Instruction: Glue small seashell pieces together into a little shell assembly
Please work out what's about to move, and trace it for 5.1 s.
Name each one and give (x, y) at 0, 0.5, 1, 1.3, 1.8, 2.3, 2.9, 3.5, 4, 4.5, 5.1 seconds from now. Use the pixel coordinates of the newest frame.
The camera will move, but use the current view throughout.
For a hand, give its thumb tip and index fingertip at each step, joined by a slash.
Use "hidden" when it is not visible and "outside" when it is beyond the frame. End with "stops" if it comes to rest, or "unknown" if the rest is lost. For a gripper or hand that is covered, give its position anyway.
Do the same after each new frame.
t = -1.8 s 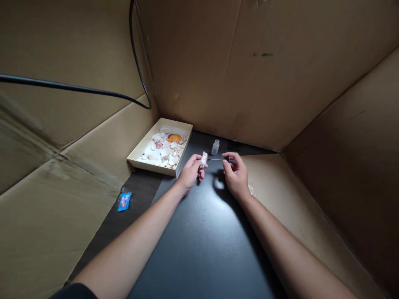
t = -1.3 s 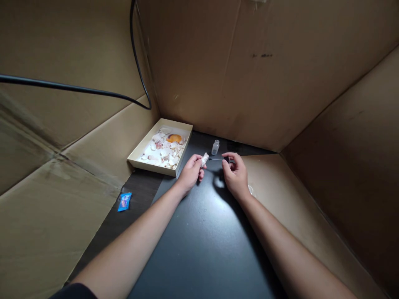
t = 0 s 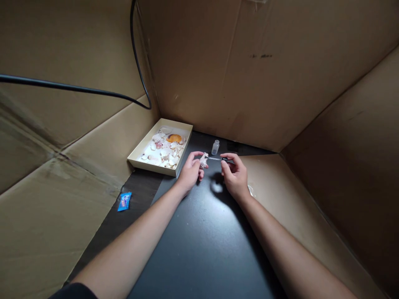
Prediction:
small white seashell assembly: (204, 160) (204, 160) (205, 159) (205, 158) (205, 156) (203, 156) (203, 158) (201, 161) (199, 167) (200, 170) (198, 171)
black glue cap with brush: (223, 159) (226, 159) (224, 159) (224, 159) (222, 160) (236, 141) (221, 132) (218, 142) (218, 144) (212, 148) (213, 147)
small clear glue bottle: (215, 147) (215, 147) (215, 147) (215, 147) (215, 147) (215, 147) (215, 147) (215, 147) (212, 151) (207, 154) (207, 155)
left hand: (201, 160)/(203, 155) (201, 161)/(202, 157) (204, 160)/(203, 160) (205, 160)/(204, 159) (207, 161)/(204, 161) (203, 159)/(201, 160) (202, 158)/(202, 161) (198, 160)/(204, 155) (198, 157)/(201, 161) (200, 155)/(204, 163) (198, 152)/(204, 164)
right hand: (222, 162)/(220, 157) (222, 162)/(225, 157) (222, 161)/(224, 157) (222, 161)/(224, 157) (221, 161)/(223, 156) (233, 145)/(236, 137) (221, 135)/(218, 126) (216, 144)/(212, 138) (215, 140)/(215, 135) (209, 146)/(209, 140) (212, 147)/(210, 142)

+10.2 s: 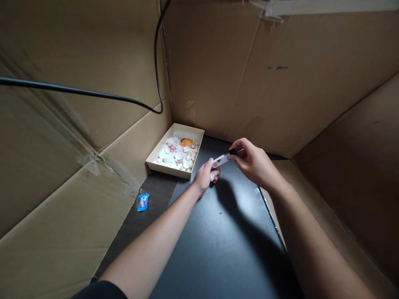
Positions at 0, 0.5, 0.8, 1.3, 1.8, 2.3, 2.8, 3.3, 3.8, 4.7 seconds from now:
black glue cap with brush: (233, 154) (233, 155) (233, 154) (231, 154) (233, 157) (230, 154) (230, 154) (232, 150) (230, 154) (246, 143)
right hand: (230, 156)/(231, 151) (230, 152)/(233, 155) (230, 152)/(231, 154) (232, 157)/(229, 152) (230, 154)/(230, 156) (230, 155)/(226, 152) (231, 155)/(226, 153) (235, 154)/(225, 149) (230, 154)/(223, 150) (250, 140)/(244, 139)

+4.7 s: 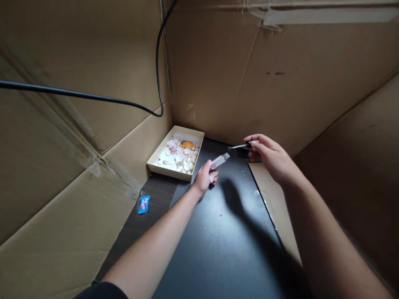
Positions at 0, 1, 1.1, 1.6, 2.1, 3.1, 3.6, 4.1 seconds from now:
small white seashell assembly: (213, 176) hidden hidden (215, 168) (216, 165) stops
black glue cap with brush: (246, 145) (227, 142) (225, 142) (241, 156) (236, 166) (233, 168) stops
small clear glue bottle: (219, 161) (226, 155) stops
left hand: (211, 159)/(216, 169) (217, 172)/(215, 167) (217, 172)/(215, 167) (219, 173)/(217, 164) (220, 168)/(215, 164) (216, 168)/(215, 159) stops
right hand: (249, 142)/(243, 141) (228, 139)/(226, 139) (226, 139)/(224, 140) (242, 154)/(241, 150) (236, 167)/(234, 163) (234, 170)/(235, 166) (232, 168)/(233, 164) (231, 169)/(234, 166)

